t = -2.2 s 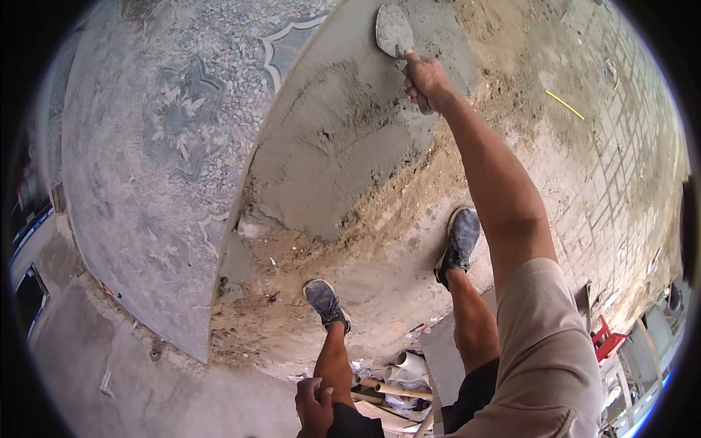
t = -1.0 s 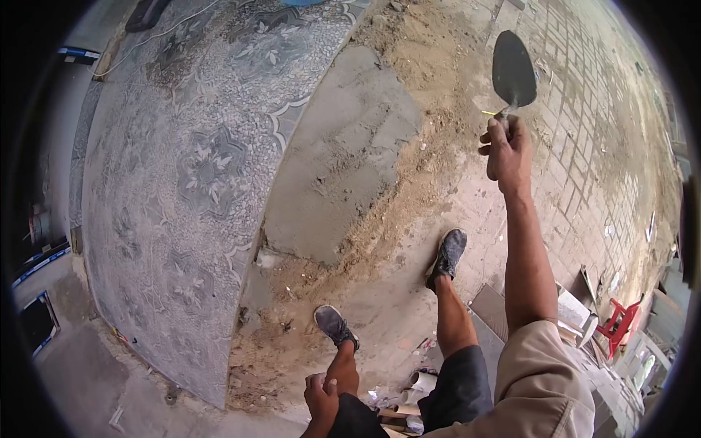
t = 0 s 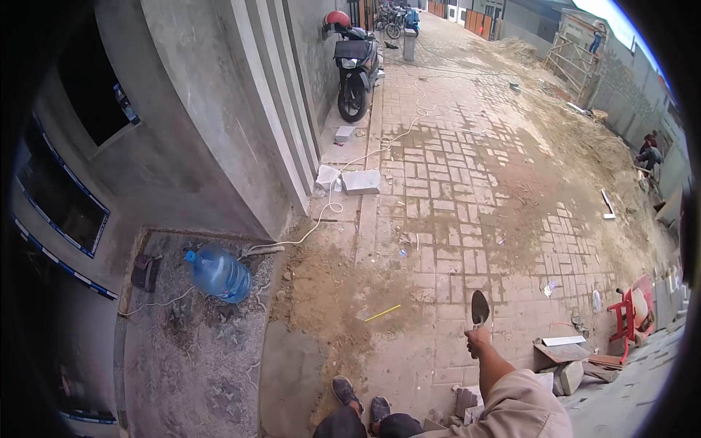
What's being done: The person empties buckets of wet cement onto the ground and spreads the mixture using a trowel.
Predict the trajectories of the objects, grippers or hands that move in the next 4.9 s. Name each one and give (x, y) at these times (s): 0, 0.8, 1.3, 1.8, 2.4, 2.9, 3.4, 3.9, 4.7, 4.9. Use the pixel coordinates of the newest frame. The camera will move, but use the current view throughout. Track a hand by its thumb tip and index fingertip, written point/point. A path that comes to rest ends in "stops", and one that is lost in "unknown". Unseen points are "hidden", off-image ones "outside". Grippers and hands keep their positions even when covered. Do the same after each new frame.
metal trowel: hidden hidden (525, 206) (442, 130) (423, 110) hidden hidden hidden (293, 231) (305, 261)

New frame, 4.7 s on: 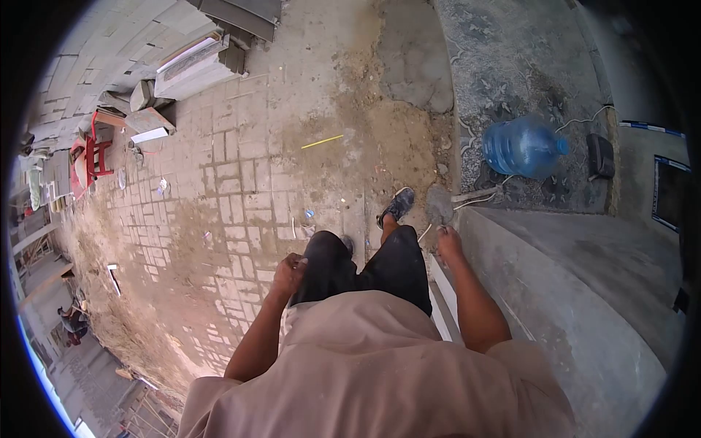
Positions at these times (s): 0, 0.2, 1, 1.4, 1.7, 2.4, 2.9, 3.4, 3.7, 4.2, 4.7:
metal trowel: (439, 206) (415, 165) (335, 71) (347, 73) (356, 71) (349, 90) (365, 118) (386, 134) (383, 146) (404, 127) (435, 134)
left hand: (307, 261)/(304, 263) (344, 214)/(341, 216) (368, 171)/(366, 174) (369, 176)/(368, 177) (365, 171)/(366, 171) (373, 188)/(369, 187) (370, 199)/(368, 201) (371, 210)/(367, 211) (370, 209)/(368, 210) (373, 205)/(371, 206) (375, 204)/(372, 206)
right hand: (438, 230)/(439, 234) (416, 178)/(419, 182) (335, 81)/(336, 84) (346, 83)/(345, 87) (353, 79)/(349, 82) (352, 102)/(350, 107) (362, 129)/(363, 135) (381, 146)/(378, 153) (380, 157)/(382, 164) (399, 136)/(397, 142) (431, 148)/(436, 149)

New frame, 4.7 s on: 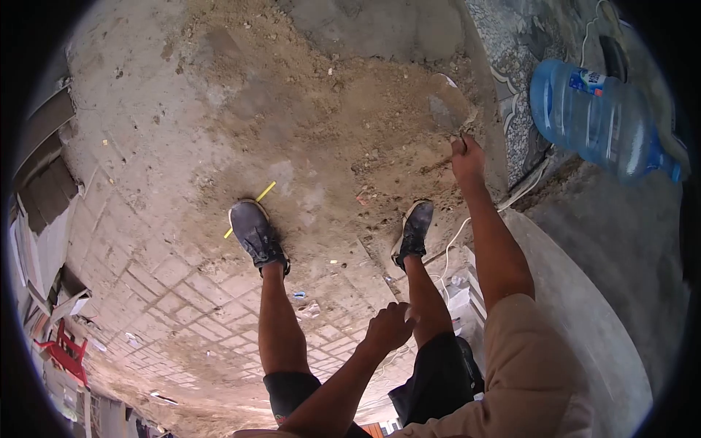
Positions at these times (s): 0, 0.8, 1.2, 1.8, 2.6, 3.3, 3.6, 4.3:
metal trowel: (448, 106) (165, 68) (178, 29) (165, 9) (253, 78) (329, 97) (464, 104) (463, 149)
left hand: (416, 318)/(406, 308) (408, 306)/(397, 297) (392, 297)/(379, 279) (379, 294)/(365, 265) (403, 318)/(396, 292) (412, 327)/(402, 310) stops
right hand: (455, 141)/(462, 138) (181, 84)/(186, 91) (179, 46)/(173, 57) (172, 14)/(164, 27) (249, 97)/(249, 107) (336, 129)/(345, 133) (453, 131)/(456, 138) (462, 181)/(467, 178)

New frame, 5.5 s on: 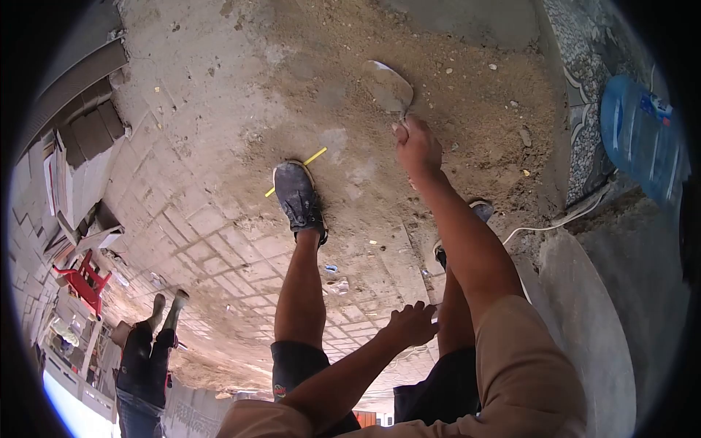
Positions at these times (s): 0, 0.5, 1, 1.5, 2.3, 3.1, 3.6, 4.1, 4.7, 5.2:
metal trowel: (390, 90) (345, 52) (335, 35) outside (376, 10) (168, 123) (201, 145) (194, 148) outside (371, 34)
left hand: (440, 327)/(430, 310) (444, 320)/(438, 304) (437, 319)/(432, 303) (445, 321)/(438, 304) (450, 303)/(440, 287) (385, 248)/(389, 239) (367, 235)/(377, 224) (375, 240)/(385, 236) (395, 251)/(401, 247) (396, 241)/(403, 239)
right hand: (396, 136)/(404, 130) (341, 91)/(352, 78) (329, 67)/(343, 70) outside (401, 29)/(412, 27) (197, 140)/(203, 124) (201, 151)/(217, 147) (218, 158)/(228, 166) (353, 25)/(363, 14) (386, 56)/(397, 59)

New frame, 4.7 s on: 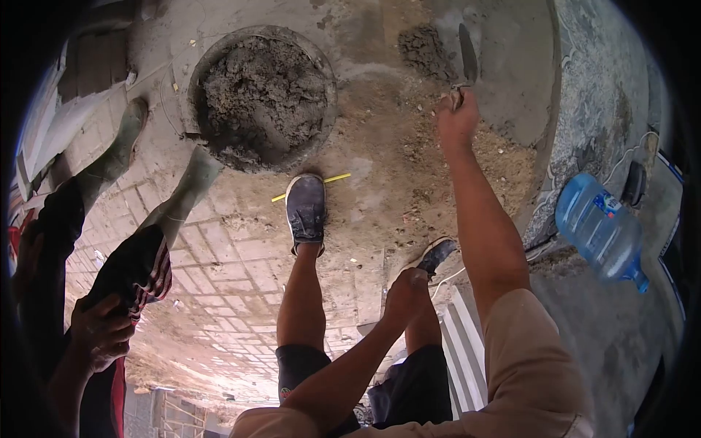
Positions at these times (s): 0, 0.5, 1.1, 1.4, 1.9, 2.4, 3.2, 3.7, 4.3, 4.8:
metal trowel: (466, 59) (438, 100) (134, 48) (195, 202) (349, 367) (639, 279) (595, 146) (624, 161) (542, 110) (561, 114)
plastic cement bucket: (263, 99) (263, 99) (263, 99) (263, 98) (405, 267) (488, 324) (540, 228) (559, 225) (472, 137) (487, 128)
left hand: (422, 276)/(419, 273) (424, 270)/(422, 267) (404, 258)/(411, 258) (353, 289)/(361, 286) (217, 300)/(226, 291) (446, 291)/(456, 295) (501, 249)/(510, 253) (507, 229)/(512, 246) (430, 118)/(411, 124) (461, 123)/(427, 101)
right hand: (446, 100)/(455, 93) (444, 125)/(446, 127) (206, 77)/(206, 55) (289, 209)/(288, 195) (391, 426)/(407, 411) (601, 343)/(598, 353) (582, 174)/(581, 179) (606, 180)/(604, 182) (525, 129)/(532, 141) (529, 132)/(533, 139)

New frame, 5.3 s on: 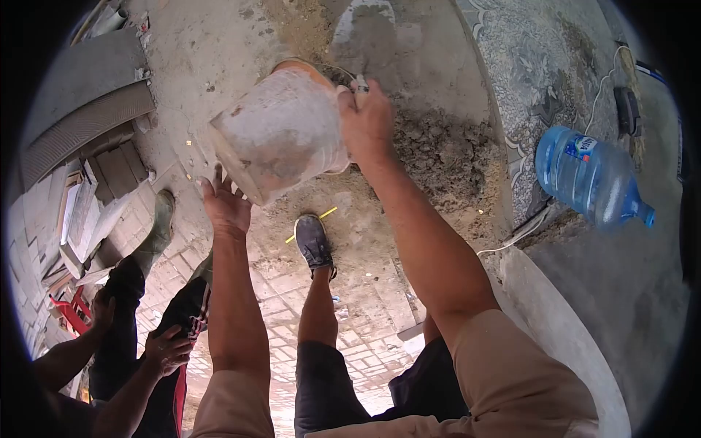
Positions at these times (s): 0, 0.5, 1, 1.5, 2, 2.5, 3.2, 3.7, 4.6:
metal trowel: (365, 42) (375, 151) (542, 399) (508, 423) (508, 379) (545, 374) (376, 327) (220, 351) (445, 190)
plastic cement bucket: (283, 131) (149, 111) stops
left hand: (209, 176)/(226, 168) (261, 366)/(266, 363) (234, 428)/(236, 427) outside outside (234, 429)/(226, 359) unknown
right hand: (345, 92)/(360, 86) (343, 195)/(353, 202) (500, 433)/(504, 434) outside (488, 390)/(488, 391) (503, 412)/(506, 412) (266, 405)/(283, 368) (111, 383)/(138, 359) (423, 200)/(402, 203)

